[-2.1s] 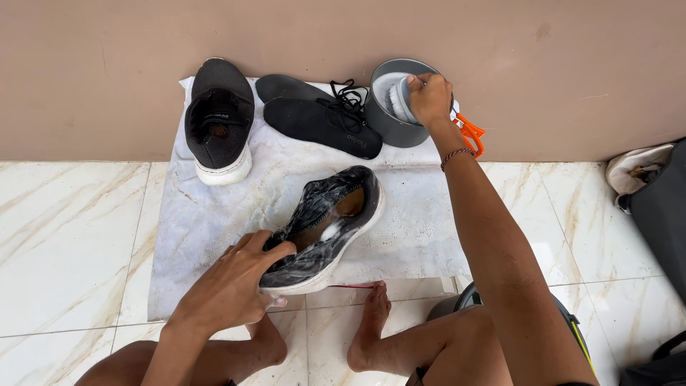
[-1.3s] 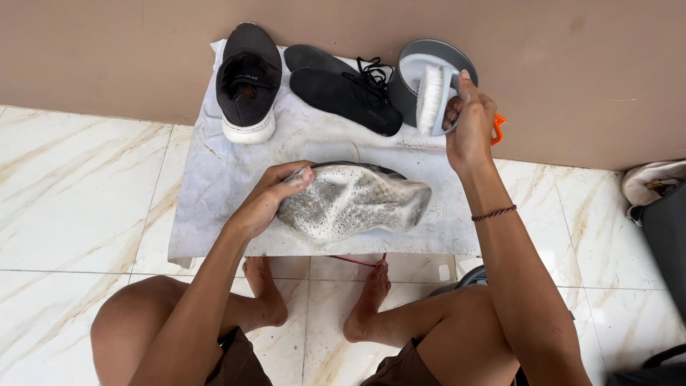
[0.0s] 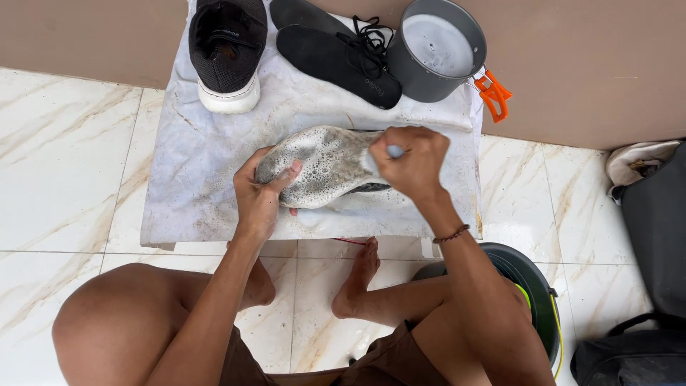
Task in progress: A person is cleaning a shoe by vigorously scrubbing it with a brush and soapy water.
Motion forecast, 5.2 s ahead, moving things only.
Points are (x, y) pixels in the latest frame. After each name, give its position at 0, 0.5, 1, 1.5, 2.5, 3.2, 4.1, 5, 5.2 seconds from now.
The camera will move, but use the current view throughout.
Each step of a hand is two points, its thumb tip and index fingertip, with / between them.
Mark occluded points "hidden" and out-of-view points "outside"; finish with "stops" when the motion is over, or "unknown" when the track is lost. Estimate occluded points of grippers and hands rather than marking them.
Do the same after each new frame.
soapy black sneaker with white sole: (334, 164) (336, 164) (339, 156) (343, 151) (335, 152) (351, 160) (345, 167) (347, 164) (350, 162)
light blue scrub brush: (384, 157) (367, 168) (334, 189) (333, 190) (351, 179) (390, 156) (370, 134) (364, 129) (374, 128)
left hand: (306, 170)/(293, 149) (297, 163)/(288, 147) (274, 153)/(288, 157) (281, 146)/(294, 143) (285, 161)/(295, 170) (299, 168)/(308, 157) (329, 218)/(320, 170) (323, 220)/(308, 171) (329, 224)/(318, 177)
right hand: (384, 134)/(383, 158) (362, 152)/(369, 172) (323, 173)/(331, 192) (326, 174)/(330, 193) (344, 162)/(350, 182) (399, 138)/(407, 164) (382, 115)/(388, 138) (339, 127)/(367, 127) (354, 122)/(378, 126)

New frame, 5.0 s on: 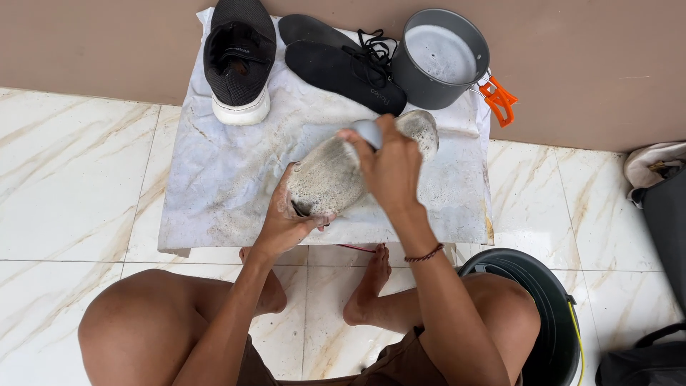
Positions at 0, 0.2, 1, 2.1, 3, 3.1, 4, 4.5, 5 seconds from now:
soapy black sneaker with white sole: (352, 169) (354, 168) (358, 168) (364, 163) (343, 166) stops
light blue scrub brush: (366, 135) (376, 134) (400, 121) (433, 115) (365, 148) (367, 144) (372, 143) (376, 139) (368, 138)
left hand: (329, 224)/(314, 177) (335, 228)/(323, 183) (337, 218)/(324, 178) (330, 222)/(322, 183) (331, 224)/(308, 162) (337, 224)/(310, 165) (341, 214)/(306, 147) (341, 217)/(308, 154) (334, 218)/(305, 154)
right hand: (341, 134)/(369, 133) (356, 129)/(380, 132) (386, 105)/(407, 115) (431, 95)/(442, 113) (351, 134)/(366, 138) (356, 129)/(369, 132) (359, 130)/(374, 137) (364, 125)/(377, 131) (351, 126)/(363, 130)

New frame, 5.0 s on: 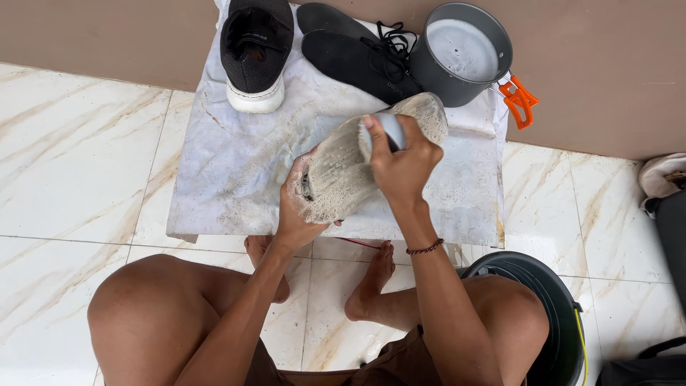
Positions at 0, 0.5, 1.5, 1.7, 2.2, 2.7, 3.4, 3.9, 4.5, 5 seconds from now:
soapy black sneaker with white sole: (359, 157) (370, 145) (367, 155) (372, 134) (371, 139) (367, 127) (350, 159) (344, 172) (364, 157) (365, 155)
light blue scrub brush: (386, 132) (297, 182) (413, 128) (357, 157) (333, 169) (324, 175) (373, 149) (353, 151) (402, 125) (408, 142)
left hand: (346, 212)/(321, 146) (355, 215)/(314, 163) (355, 212)/(328, 147) (353, 209)/(323, 148) (353, 212)/(316, 156) (356, 207)/(326, 147) (349, 208)/(318, 148) (355, 203)/(325, 147) (352, 204)/(319, 147) (352, 197)/(324, 149)
right hand: (369, 119)/(382, 124) (271, 178)/(296, 170) (403, 110)/(412, 122) (337, 146)/(344, 149) (310, 165)/(319, 167) (303, 169)/(323, 183) (368, 129)/(379, 155) (350, 130)/(354, 154) (413, 107)/(416, 132) (413, 124)/(420, 152)

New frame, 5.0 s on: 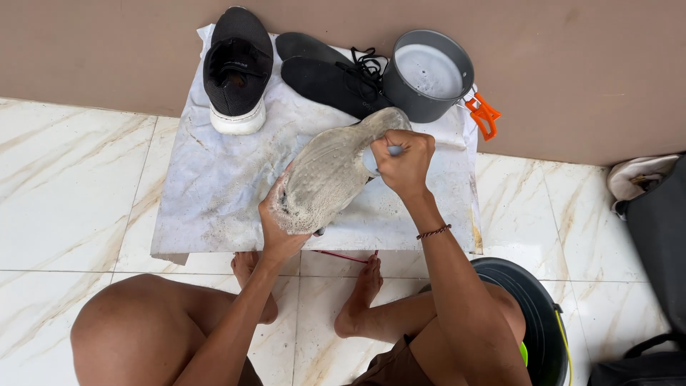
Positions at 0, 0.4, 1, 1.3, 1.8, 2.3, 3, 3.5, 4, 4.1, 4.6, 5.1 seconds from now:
soapy black sneaker with white sole: (341, 168) (336, 168) (331, 164) (331, 156) (343, 158) (337, 166) (333, 166) (333, 166) (330, 155) (336, 153) (334, 153) (341, 148)
light blue scrub brush: (381, 155) (364, 171) (376, 151) (335, 202) (313, 209) (404, 138) (387, 146) (373, 151) (342, 177) (310, 207) (324, 205) (310, 207)
left hand: (331, 208)/(302, 164) (328, 209)/(300, 161) (332, 214)/(301, 160) (330, 214)/(302, 162) (323, 219)/(316, 201) (283, 225)/(276, 187) (297, 223)/(285, 188) (309, 218)/(301, 191) (338, 215)/(324, 204) (339, 215)/(325, 204) (344, 223)/(326, 210) (349, 224)/(324, 218)
right hand: (384, 139)/(392, 163) (366, 152)/(373, 175) (380, 133)/(389, 157) (329, 185)/(343, 208) (309, 186)/(326, 213) (422, 120)/(418, 143) (394, 126)/(395, 149) (380, 131)/(392, 157) (341, 160)/(347, 184) (306, 188)/(326, 211) (319, 185)/(336, 209) (303, 185)/(316, 209)

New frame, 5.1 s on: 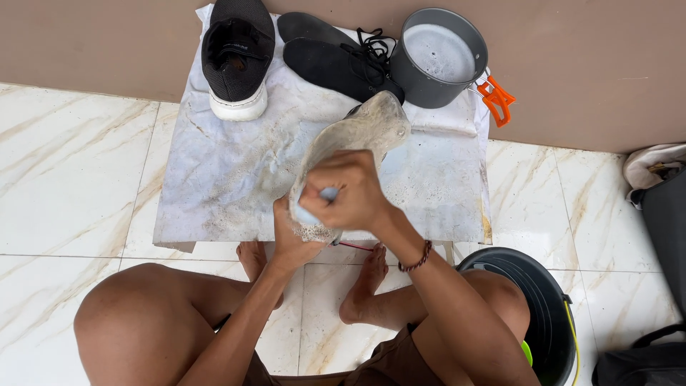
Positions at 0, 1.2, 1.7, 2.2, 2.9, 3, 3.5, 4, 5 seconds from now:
soapy black sneaker with white sole: (348, 143) (347, 174) (341, 152) (339, 153) (329, 164) (331, 166) (328, 160) (320, 165) (321, 165)
light blue scrub brush: (315, 205) (356, 137) (339, 201) (355, 199) (375, 136) (387, 128) (385, 116) (345, 156) (379, 127)
left hand: (356, 222)/(330, 216) (347, 223)/(323, 224) (348, 226)/(328, 227) (331, 226)/(306, 190) (308, 233)/(287, 192) (311, 233)/(277, 190) (305, 233)/(281, 188) (306, 233)/(291, 205) (285, 228)/(272, 205)
right hand: (308, 182)/(322, 207) (359, 112)/(365, 136) (327, 180)/(353, 207) (344, 177)/(372, 204) (370, 111)/(394, 138) (391, 103)/(410, 133) (368, 100)/(401, 121) (323, 146)/(350, 162) (365, 115)/(394, 132)

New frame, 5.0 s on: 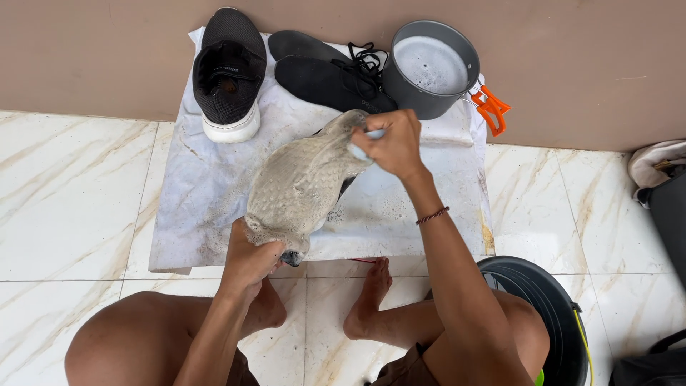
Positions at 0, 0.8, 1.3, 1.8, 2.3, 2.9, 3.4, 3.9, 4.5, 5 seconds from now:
soapy black sneaker with white sole: (309, 182) (324, 168) (304, 186) (305, 177) (326, 199) stops
light blue scrub brush: (366, 142) (266, 228) (354, 144) (366, 144) (397, 146) (380, 144) (396, 149) (377, 163) (399, 174) (409, 168)
left hand: (275, 249)/(262, 224) (278, 255)/(271, 242) (279, 258)/(264, 231) (285, 248)/(266, 158) (303, 239)/(313, 163) (313, 245)/(318, 166) (310, 242)/(318, 168) (311, 241)/(313, 170) (309, 238)/(314, 169) (303, 239)/(310, 172)
right hand: (351, 130)/(380, 147) (243, 234)/(287, 233) (351, 128)/(370, 151) (364, 109)/(375, 142) (394, 125)/(406, 147) (377, 129)/(394, 139) (396, 132)/(407, 145) (370, 148)/(381, 153) (390, 160)/(407, 174) (404, 156)/(416, 174)

